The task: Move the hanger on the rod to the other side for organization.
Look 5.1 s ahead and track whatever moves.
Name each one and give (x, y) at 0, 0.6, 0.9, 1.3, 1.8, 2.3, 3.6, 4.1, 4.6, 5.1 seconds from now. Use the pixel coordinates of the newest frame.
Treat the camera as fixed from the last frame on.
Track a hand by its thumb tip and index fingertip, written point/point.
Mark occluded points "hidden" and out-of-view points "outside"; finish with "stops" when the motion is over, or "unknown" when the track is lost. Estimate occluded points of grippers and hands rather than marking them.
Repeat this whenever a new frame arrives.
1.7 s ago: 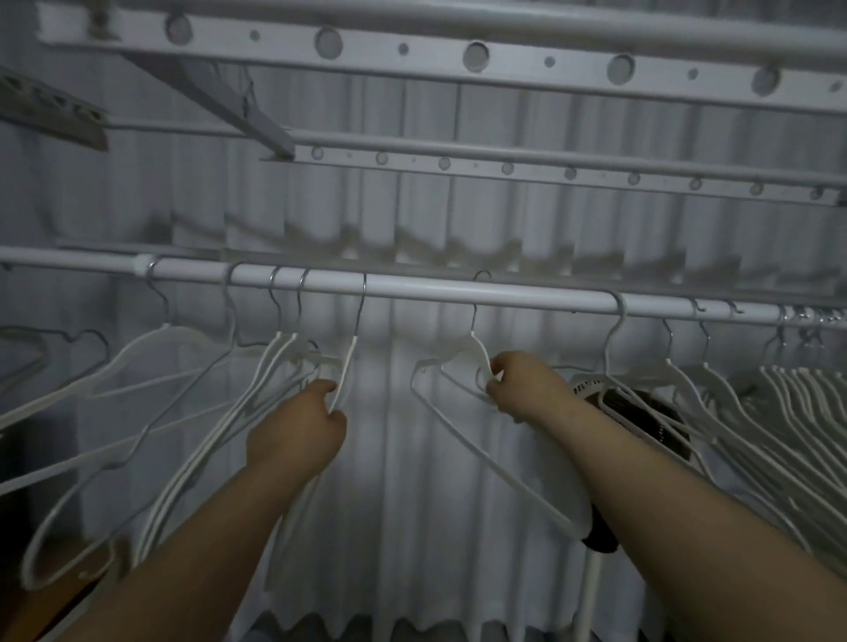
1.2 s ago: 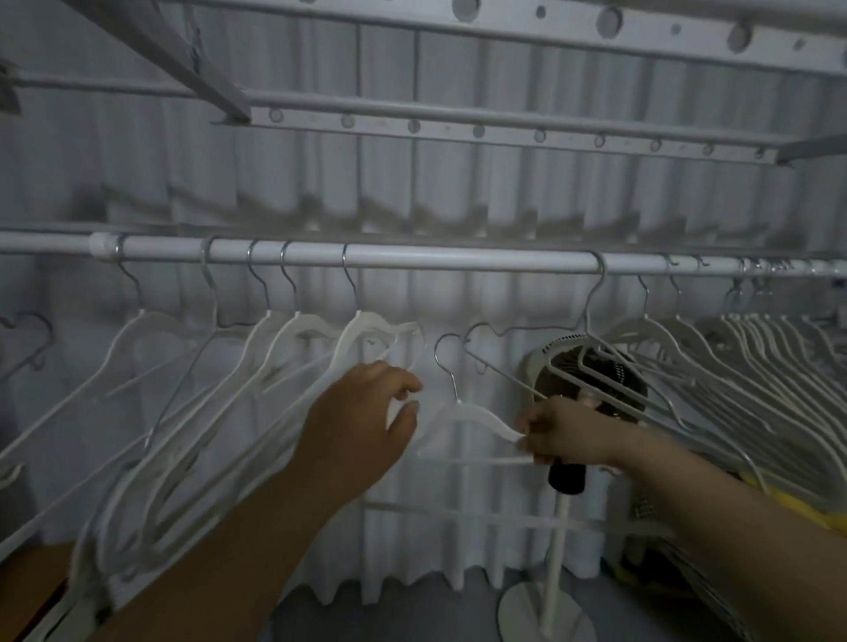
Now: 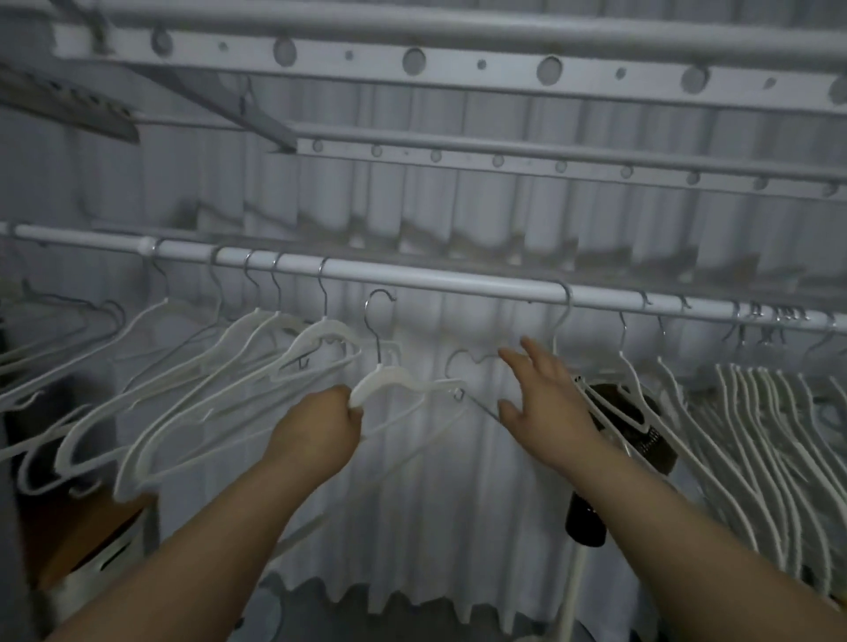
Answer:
white hanger with metal hook: (357, 437) (327, 381) (327, 384) (324, 387) (318, 383) stops
thin wire hanger: (562, 417) (562, 417) (562, 417) (562, 417) (562, 417) (581, 437) (365, 410) (360, 401) stops
white hanger with metal hook: (655, 430) (655, 430) (655, 430) (655, 430) (652, 436) (649, 443) (483, 404) (486, 450) (546, 508) (473, 486)
left hand: (354, 400)/(350, 418) (332, 345)/(329, 356) (336, 344)/(332, 352) (362, 334)/(358, 323) (482, 368)/(488, 367) (621, 426)/(569, 386) (375, 385)/(375, 359) (460, 397)/(458, 370) (511, 473)/(502, 494) (487, 441)/(468, 471)
right hand: (495, 386)/(495, 328) (482, 342)/(492, 292) (480, 337)/(489, 282) (483, 336)/(490, 287) (597, 335)/(598, 297) (656, 402)/(650, 368) (488, 376)/(482, 371) (545, 453)/(537, 449) (636, 508)/(628, 512) (663, 433)/(650, 407)

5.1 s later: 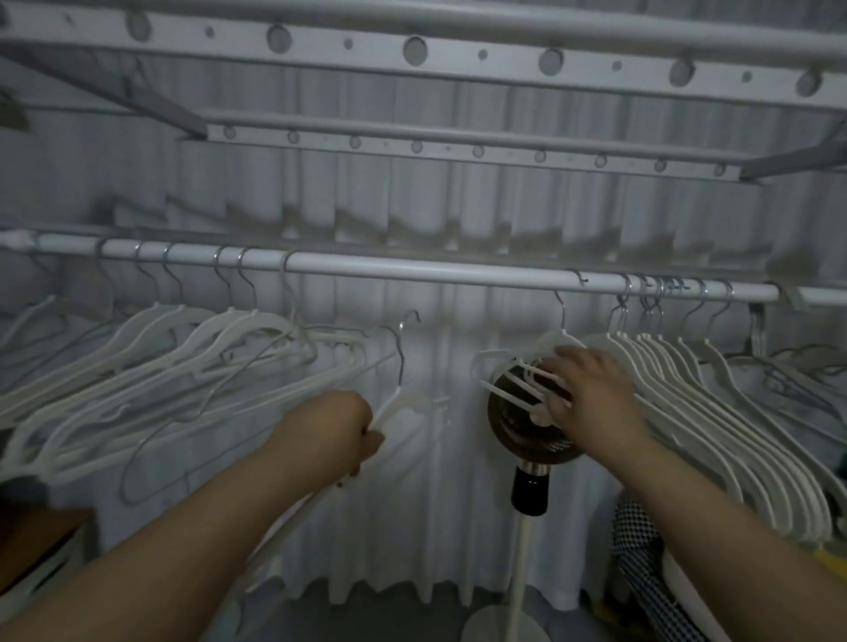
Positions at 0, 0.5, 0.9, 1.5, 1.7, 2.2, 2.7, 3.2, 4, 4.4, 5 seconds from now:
white hanger with metal hook: (364, 463) (337, 392) (318, 386) (324, 381) stops
white hanger with metal hook: (582, 404) (573, 408) (570, 404) (570, 406) (551, 394) (487, 432) (459, 497) (375, 400) (355, 378) (375, 393) (375, 393)
left hand: (383, 419)/(357, 449) (351, 331)/(339, 351) (338, 333)/(329, 335) (400, 294)/(393, 242) (404, 294)/(394, 242) (434, 389)/(431, 342) (422, 477)/(422, 501) (370, 361)/(362, 381) (371, 311)/(368, 294) (501, 338)/(523, 339) (654, 410)/(654, 392)
right hand: (553, 399)/(544, 377) (584, 388)/(581, 359) (590, 392)/(586, 374) (601, 380)/(599, 380) (580, 361)/(572, 358) (549, 426)/(545, 432) (534, 462)/(526, 470) (513, 350)/(522, 293) (517, 365)/(514, 306) (576, 324)/(570, 286) (655, 382)/(652, 359)

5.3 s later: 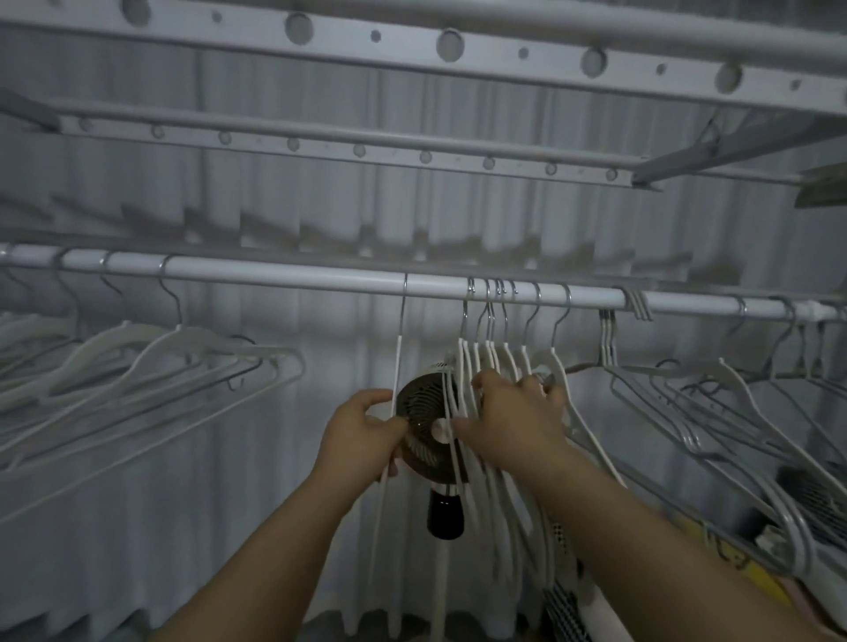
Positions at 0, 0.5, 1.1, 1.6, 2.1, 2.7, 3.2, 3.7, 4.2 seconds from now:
white hanger with metal hook: (390, 437) (263, 422) (267, 424) (241, 414) stops
white hanger with metal hook: (463, 443) (463, 443) (463, 443) (448, 435) (402, 421) (362, 404) (356, 398) (343, 393) (329, 417)
white hanger with metal hook: hidden hidden hidden (454, 437) (454, 437) (439, 422) (440, 421) (446, 406) (435, 430)
left hand: (398, 418)/(399, 391) (293, 406)/(278, 365) (280, 416)/(284, 378) (435, 421)/(414, 396) (378, 411)/(386, 416) (338, 397)/(347, 407) (331, 392)/(338, 391) (315, 390)/(322, 379) (300, 416)/(311, 417)
right hand: (450, 410)/(470, 378) (436, 396)/(450, 359) (442, 408)/(449, 371) (418, 410)/(452, 382) (442, 442)/(470, 423) (469, 419)/(476, 424) (470, 395)/(482, 403) (467, 376)/(482, 386) (462, 406)/(481, 407)

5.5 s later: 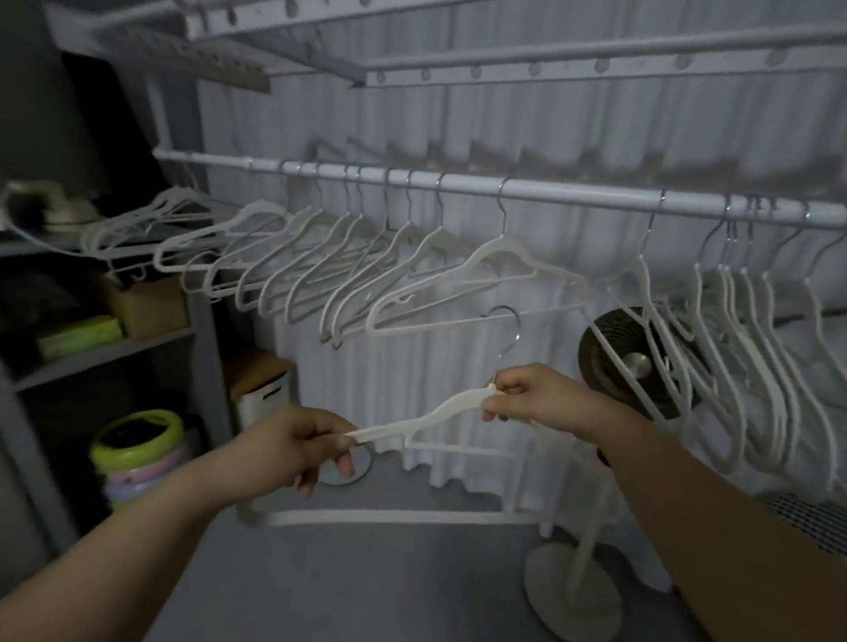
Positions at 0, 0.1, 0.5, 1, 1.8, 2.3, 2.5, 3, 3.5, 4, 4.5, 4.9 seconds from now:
white hanger with metal hook: (443, 457) (456, 489) (546, 520) (507, 412) (499, 289) (490, 292) stops
white hanger with metal hook: (648, 338) (648, 338) (648, 338) (648, 338) (620, 318) (604, 318) (603, 308) (590, 364) (606, 487) (508, 443) (513, 326) (526, 287)
left hand: (350, 435)/(361, 456) (343, 461)/(346, 490) (427, 461)/(427, 470) (530, 414)/(529, 387) (504, 273)/(513, 252) (494, 278)/(499, 258) (494, 276)/(496, 253) (483, 282)/(496, 283) (572, 437)/(566, 391) (497, 404)/(492, 417) (515, 295)/(505, 304) (539, 253)/(530, 259)
right hand: (476, 402)/(476, 416) (478, 430)/(494, 446) (528, 427)/(505, 412) (537, 339)/(531, 349) (630, 282)/(647, 251) (613, 307)/(623, 297) (626, 281)/(626, 280) (600, 351)/(604, 349) (643, 459)/(633, 460) (656, 374)/(636, 368) (694, 321)/(700, 279) (705, 316)/(698, 278)

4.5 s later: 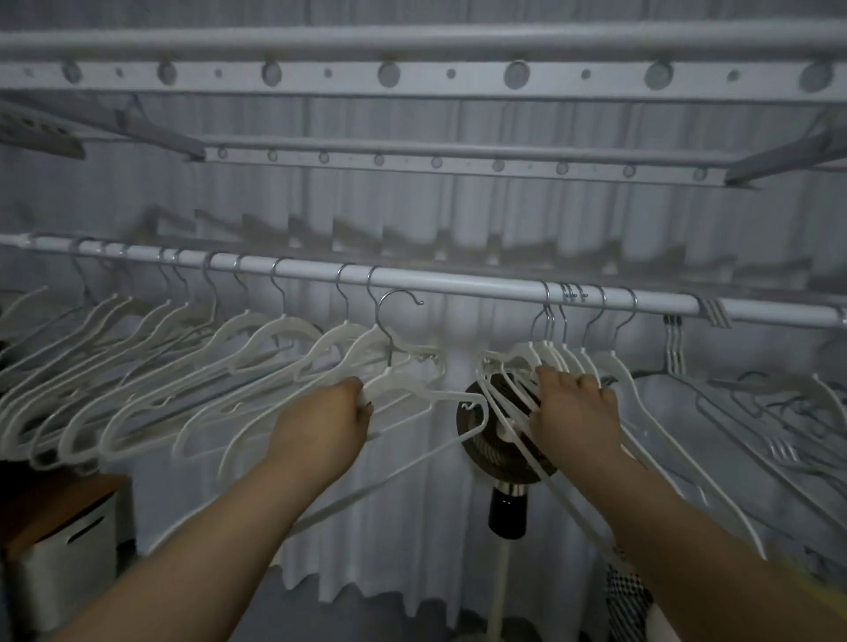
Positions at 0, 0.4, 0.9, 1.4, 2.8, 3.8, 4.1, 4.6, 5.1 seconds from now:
white hanger with metal hook: (364, 437) (384, 383) (378, 388) (378, 398) stops
white hanger with metal hook: hidden (516, 414) (516, 414) (516, 414) (468, 420) (402, 412) (402, 402) stops
white hanger with metal hook: hidden hidden (546, 424) (548, 426) (519, 419) (502, 483) (543, 559) outside outside
left hand: (367, 396)/(356, 409) (393, 340)/(386, 346) (385, 353)/(382, 352) (496, 385)/(478, 357) (478, 440)/(490, 426) (390, 421)/(369, 386) (393, 473)/(370, 441) (463, 633)/(459, 625) (428, 592)/(413, 612)
right hand: (542, 402)/(540, 358) (551, 395)/(539, 357) (547, 386)/(540, 359) (539, 407)/(547, 377) (523, 403)/(521, 385) (515, 464)/(505, 444) (569, 533)/(549, 509) outside (609, 450)/(586, 423)

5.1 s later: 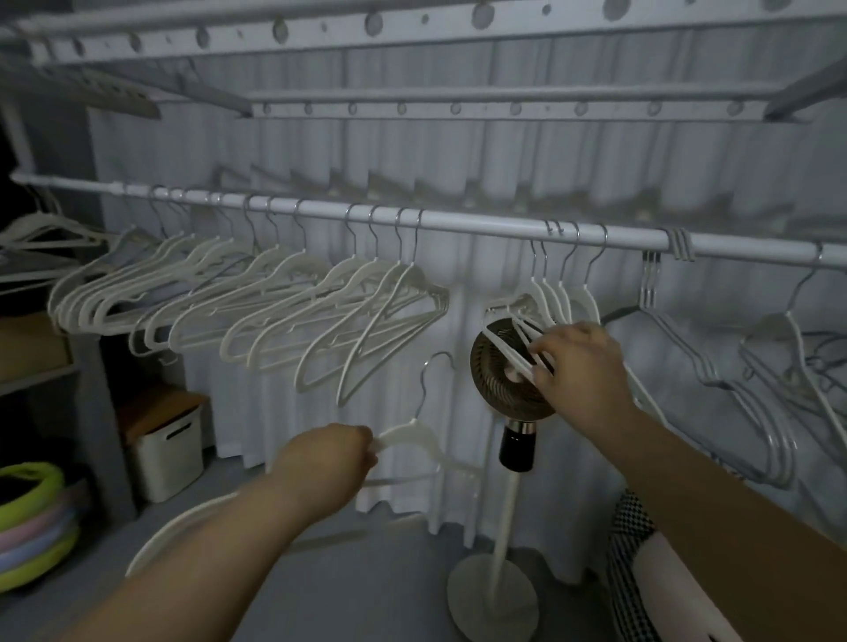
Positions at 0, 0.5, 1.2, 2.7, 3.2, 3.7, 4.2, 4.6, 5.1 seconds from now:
white hanger with metal hook: (384, 483) (424, 363) (413, 315) (404, 322) (402, 321) (411, 326) stops
white hanger with metal hook: (536, 344) (536, 344) (536, 344) (531, 347) (514, 330) (509, 400) (453, 509) (381, 502) (419, 390)
left hand: (373, 443)/(363, 457) (402, 343)/(406, 338) (398, 303)/(401, 299) (388, 294)/(395, 292) (398, 302)/(396, 280) (399, 332)/(396, 318) (434, 490)/(429, 475) (386, 460)/(377, 486) (427, 350)/(436, 357)
right hand: (539, 359)/(528, 339) (559, 341)/(562, 321) (533, 349)/(543, 344) (554, 335)/(562, 337) (535, 305)/(533, 300) (537, 372)/(542, 377) (566, 464)/(573, 483) (540, 381)/(528, 372) (577, 354)/(587, 337)

